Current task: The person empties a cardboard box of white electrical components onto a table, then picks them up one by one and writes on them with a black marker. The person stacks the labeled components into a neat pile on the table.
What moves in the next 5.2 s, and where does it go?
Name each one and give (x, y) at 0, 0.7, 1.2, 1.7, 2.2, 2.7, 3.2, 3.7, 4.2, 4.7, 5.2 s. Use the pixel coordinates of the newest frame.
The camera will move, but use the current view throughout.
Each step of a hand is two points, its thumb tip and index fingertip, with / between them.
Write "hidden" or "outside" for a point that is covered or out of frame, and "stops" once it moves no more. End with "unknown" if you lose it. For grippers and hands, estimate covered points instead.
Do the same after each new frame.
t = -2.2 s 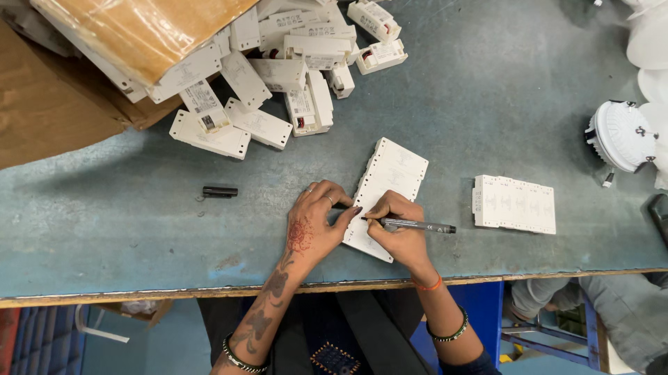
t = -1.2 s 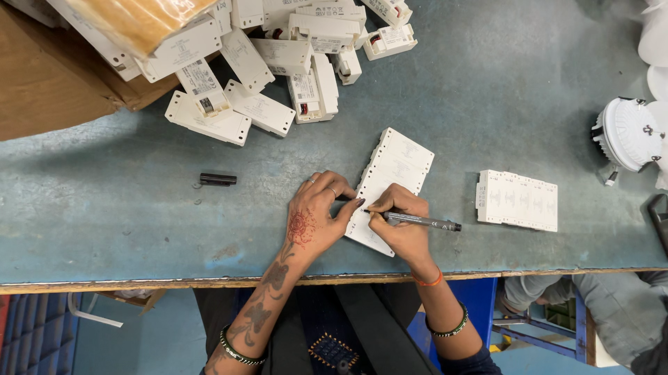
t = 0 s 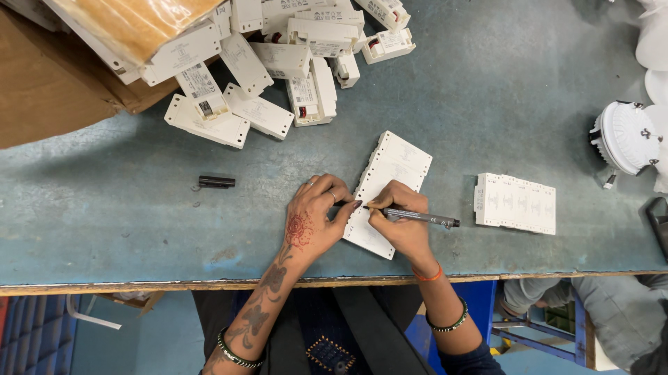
black marker: (414, 216) (414, 214) (420, 209) (418, 194) (420, 197) (421, 195) (419, 192) (420, 191) (421, 190) (429, 169) (427, 173)
left hand: (353, 204)/(349, 204) (351, 203)/(349, 203) (352, 199)/(349, 198) (358, 184)/(357, 180) (360, 184)/(358, 181) (360, 183)/(359, 182) (360, 184)/(359, 182) (360, 183)/(358, 181) (360, 184)/(359, 181) (369, 160)/(371, 158) (369, 164)/(369, 162)
right hand: (374, 210)/(376, 209) (373, 206)/(374, 205) (381, 204)/(383, 204) (378, 191)/(380, 190) (379, 191)/(382, 192) (381, 188)/(383, 190) (379, 187)/(383, 187) (382, 186)/(382, 183) (383, 185)/(384, 184) (391, 165)/(389, 164) (391, 170)/(390, 168)

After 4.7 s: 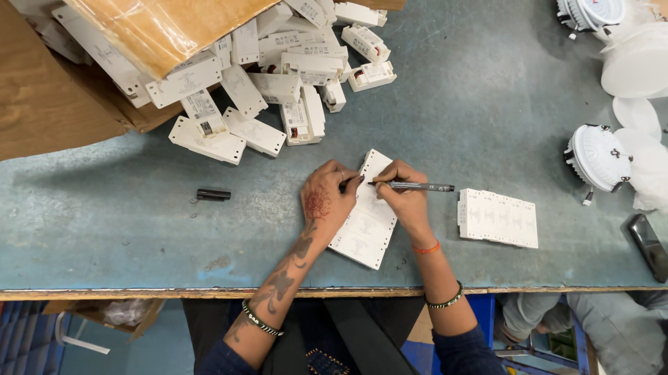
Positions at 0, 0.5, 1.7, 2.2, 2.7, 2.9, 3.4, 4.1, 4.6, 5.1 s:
black marker: (413, 185) (412, 190) (413, 188) (415, 188) (413, 186) (421, 184) (418, 167) stops
left hand: (358, 178)/(359, 176) (358, 182)/(358, 180) (358, 181)/(358, 180) (358, 181)/(359, 179) (358, 179)/(359, 177) (360, 175)/(360, 174) (369, 156)/(366, 158) stops
right hand: (378, 182)/(376, 181) (378, 187)/(378, 186) (379, 182)/(377, 181) (381, 181)/(378, 179) (381, 181)/(378, 179) (389, 177)/(385, 176) (384, 164)/(383, 166) (385, 165)/(383, 167) (384, 163)/(384, 165) (384, 161)/(382, 161)

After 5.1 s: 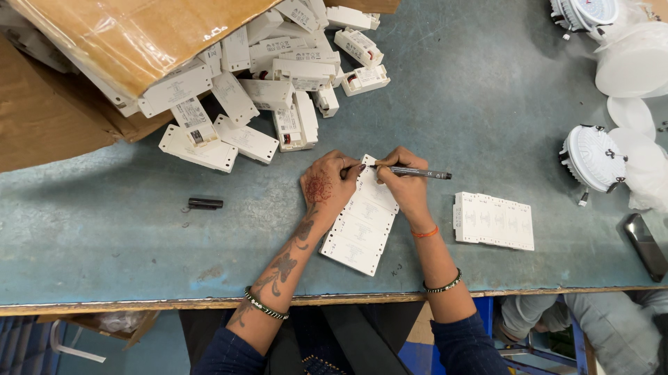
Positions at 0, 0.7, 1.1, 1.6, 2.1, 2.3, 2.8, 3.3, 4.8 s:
black marker: (412, 171) (413, 171) (419, 170) (426, 186) (407, 189) (409, 193) (415, 228) (481, 244) (548, 243)
row of white components: (364, 215) (364, 215) (364, 215) (364, 215) (363, 214) (360, 215) (358, 220) (433, 221) (509, 224)
left hand: (365, 163)/(362, 164) (363, 162)/(362, 164) (360, 163)/(357, 161) (299, 222)/(291, 199) (341, 282)/(318, 241) (334, 277)/(312, 231) (323, 257)/(294, 209) (379, 255)/(358, 196) (461, 250)/(451, 192)
right hand: (379, 166)/(377, 165) (379, 163)/(378, 164) (384, 161)/(381, 162) (415, 161)/(405, 149) (396, 170)/(381, 158) (400, 176)/(388, 167) (409, 207)/(400, 196) (478, 221)/(475, 206) (549, 223)/(548, 211)

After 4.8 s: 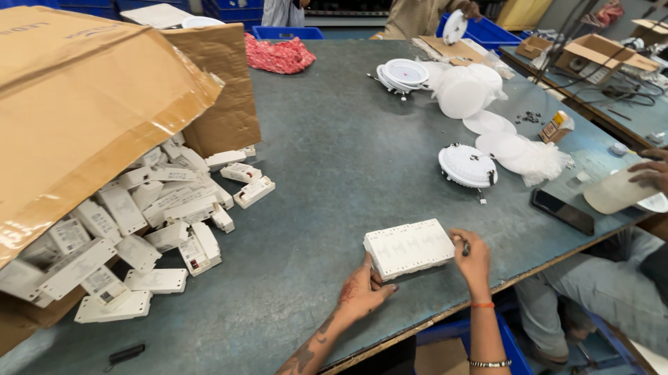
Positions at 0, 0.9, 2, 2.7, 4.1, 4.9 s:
black marker: (466, 247) (352, 314) (361, 283) (355, 295) (356, 302) (361, 300)
white electrical component: (207, 243) (207, 243) (207, 243) (208, 238) (298, 298) (304, 310)
white electrical component: (193, 253) (193, 253) (193, 253) (196, 247) (260, 298) (258, 303)
white electrical component: (157, 280) (157, 280) (171, 280) (158, 281) stops
left hand: (398, 289)/(370, 243) (170, 289)/(158, 268) (194, 286)/(188, 271) (233, 237)/(189, 236) (305, 322)/(291, 287) (311, 317)/(287, 282)
right hand: (455, 230)/(449, 222) (340, 282)/(332, 273) (355, 258)/(354, 243) (342, 273)/(341, 262) stops

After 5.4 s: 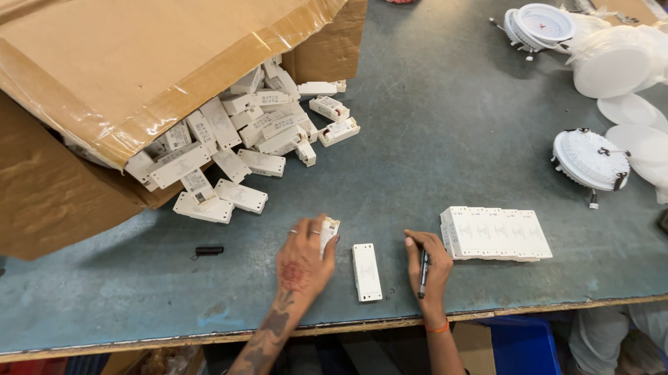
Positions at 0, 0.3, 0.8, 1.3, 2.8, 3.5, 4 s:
black marker: (424, 272) (401, 299) (387, 312) (390, 293) (401, 287) (408, 291) (413, 288)
white electrical component: (366, 272) (367, 272) (365, 264) (362, 249) (343, 266) stops
white electrical component: (327, 237) (327, 239) (322, 288) (337, 266) (328, 279) stops
white electrical component: (241, 196) (241, 196) (241, 196) (241, 196) (301, 191) (366, 232) (361, 250)
left hand: (337, 241)/(323, 216) (332, 253)/(319, 216) (327, 257)/(320, 249) (349, 252)/(326, 229) (299, 191)/(310, 160) (374, 213)/(357, 193) (371, 273)/(370, 239)
right hand: (409, 239)/(408, 231) (377, 269)/(392, 257) (366, 286)/(383, 266) (367, 267)/(379, 250) (378, 255)/(378, 247) (387, 252)/(385, 246) (392, 253)/(389, 247)

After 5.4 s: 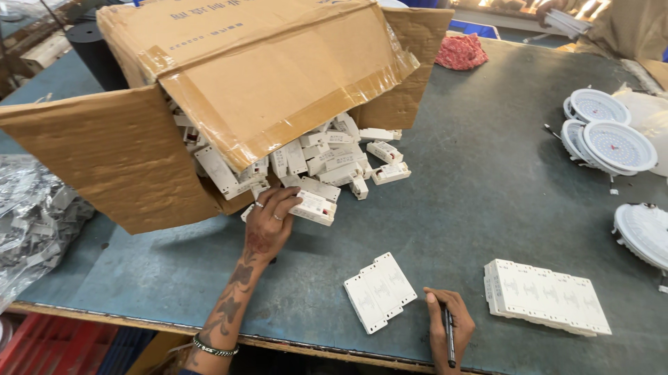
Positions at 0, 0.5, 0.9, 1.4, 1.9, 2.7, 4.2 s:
black marker: (449, 334) (448, 337) (446, 336) (448, 339) (430, 306) (446, 338) (445, 320)
white electrical component: (310, 206) (342, 230) (340, 237) (406, 258) (409, 265) (417, 283) (413, 284)
left hand: (288, 211)/(297, 198) (346, 230)/(323, 235) (326, 230)/(350, 226) (400, 261)/(412, 248) (405, 253)/(409, 235) (373, 268)/(375, 252) (363, 346)/(379, 263)
right hand: (430, 295)/(429, 289) (429, 295)/(425, 291) (428, 295)/(425, 291) (430, 296)/(428, 290) (410, 279)/(425, 264) (422, 303)/(436, 289) (431, 287)/(430, 280)

